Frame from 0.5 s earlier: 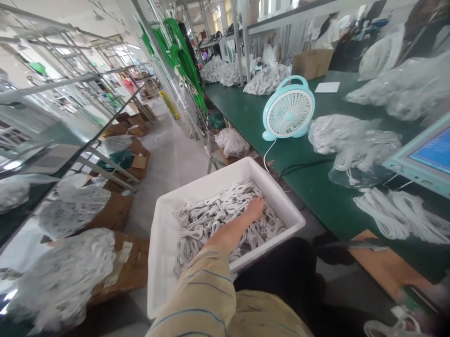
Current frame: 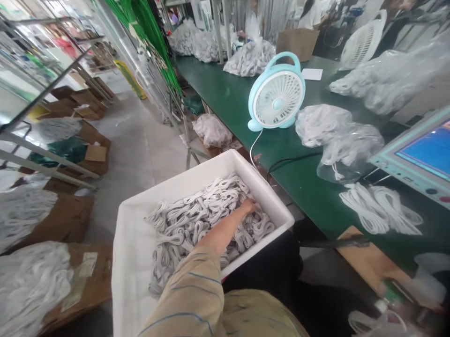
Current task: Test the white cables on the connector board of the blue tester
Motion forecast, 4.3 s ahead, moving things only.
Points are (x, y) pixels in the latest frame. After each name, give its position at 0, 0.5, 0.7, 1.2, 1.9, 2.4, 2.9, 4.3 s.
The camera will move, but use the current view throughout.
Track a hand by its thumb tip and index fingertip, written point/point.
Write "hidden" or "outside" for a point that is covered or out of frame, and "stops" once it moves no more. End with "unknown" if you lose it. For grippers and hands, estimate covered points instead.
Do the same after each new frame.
coiled white cable: hidden (384, 329) (385, 332) outside hidden hidden hidden hidden
coiled white cable: hidden (266, 214) (334, 306) outside outside outside outside outside
coiled white cable: hidden (242, 226) (287, 283) (321, 312) outside outside outside outside
left hand: (260, 195)/(258, 198) (264, 205)/(261, 196) (335, 288)/(336, 279) (381, 311)/(373, 312) outside outside outside outside

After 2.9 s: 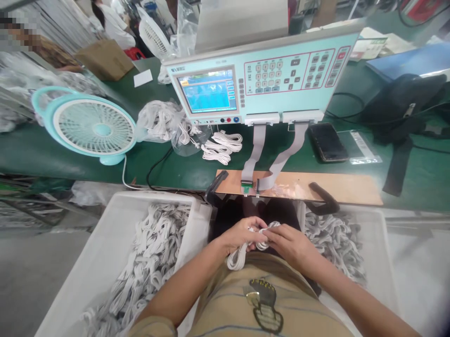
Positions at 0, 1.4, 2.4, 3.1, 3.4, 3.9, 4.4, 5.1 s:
coiled white cable: (266, 237) (257, 231) (254, 215) (253, 213) (253, 214) (253, 216) hidden hidden
coiled white cable: (237, 256) (231, 246) (236, 231) (239, 232) (236, 233) (238, 234) (248, 238) (258, 241)
left hand: (268, 239)/(266, 230) (262, 220)/(257, 225) (247, 201)/(245, 214) (246, 199)/(250, 211) (247, 196)/(248, 206) (247, 196)/(247, 205) (251, 208)/(254, 215) (263, 222)/(263, 216)
right hand: (272, 244)/(262, 236) (261, 212)/(258, 217) (254, 200)/(253, 204) stops

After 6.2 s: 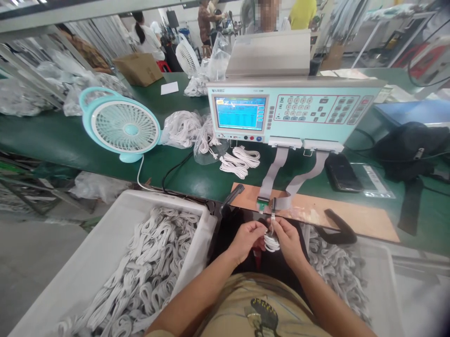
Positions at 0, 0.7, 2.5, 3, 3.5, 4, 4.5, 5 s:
coiled white cable: (271, 242) (268, 234) hidden (262, 233) (268, 239) hidden hidden hidden
coiled white cable: hidden hidden (149, 229) (150, 237) (259, 234) (276, 258) (270, 253) (267, 242)
coiled white cable: hidden hidden hidden (135, 241) (248, 246) (263, 267) (244, 243) (251, 238)
left hand: (266, 229)/(266, 234) (261, 218)/(261, 230) (154, 232)/(147, 224) (146, 226)/(155, 219) (266, 246)/(263, 220) (284, 270)/(281, 235) (262, 245)/(264, 233) (265, 229)/(262, 230)

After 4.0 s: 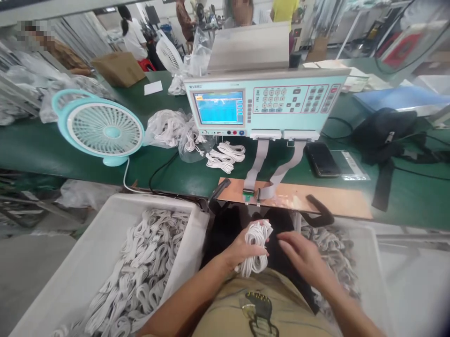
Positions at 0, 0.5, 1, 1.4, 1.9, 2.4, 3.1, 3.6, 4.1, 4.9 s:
coiled white cable: (261, 243) (256, 240) (253, 230) (254, 236) (258, 227) (257, 227) (258, 227) (257, 228) hidden hidden
coiled white cable: (249, 253) (230, 233) (238, 228) (234, 232) (238, 224) (240, 224) (242, 225) (240, 222) (249, 239) (263, 267)
left hand: (267, 253)/(266, 222) (246, 233)/(249, 222) (251, 218)/(248, 220) (247, 230)/(252, 225) (250, 214)/(247, 216) (247, 211)/(244, 216) (248, 207)/(246, 215) (250, 205)/(248, 206) (251, 218)/(255, 221) (273, 255)/(274, 245)
right hand: (287, 240)/(283, 240) (263, 224)/(262, 231) (258, 213)/(256, 217) (256, 211)/(255, 217) (257, 209)/(256, 215) (257, 209)/(259, 217) (257, 209)/(254, 212) (256, 210)/(253, 210) unknown

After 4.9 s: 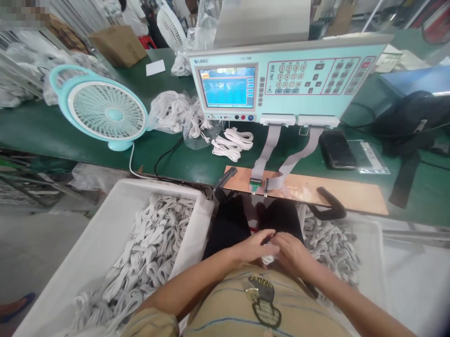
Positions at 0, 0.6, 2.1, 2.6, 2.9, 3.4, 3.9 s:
coiled white cable: (267, 256) (261, 215) hidden hidden hidden (264, 215) (287, 243)
coiled white cable: hidden hidden hidden hidden (148, 197) (214, 221) (258, 238)
coiled white cable: hidden hidden hidden hidden hidden (199, 230) (243, 247)
left hand: (278, 246)/(279, 236) (257, 206)/(259, 203) (178, 195)/(182, 191) (168, 202)/(165, 195) (153, 196)/(150, 198) (213, 215)/(224, 199) (261, 229)/(267, 216)
right hand: (274, 247)/(272, 251) (266, 203)/(263, 206) unknown

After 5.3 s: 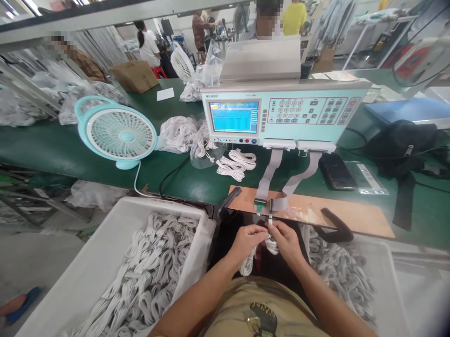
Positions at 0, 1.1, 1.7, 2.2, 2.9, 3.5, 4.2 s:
coiled white cable: (271, 244) (266, 237) (265, 239) (265, 237) (274, 254) hidden hidden
coiled white cable: (247, 262) (241, 253) (256, 253) (250, 252) (256, 263) (266, 243) (268, 241)
left hand: (267, 232)/(269, 234) (260, 222)/(262, 234) (260, 220)/(263, 227) (261, 213)/(261, 224) (264, 223)/(269, 230) (264, 225)/(271, 235) (263, 228)/(261, 229)
right hand: (269, 226)/(266, 229) (269, 221)/(266, 226) (269, 221)/(268, 228) (269, 221)/(265, 222) (280, 234)/(282, 245) (267, 252)/(264, 250) (272, 229)/(271, 232)

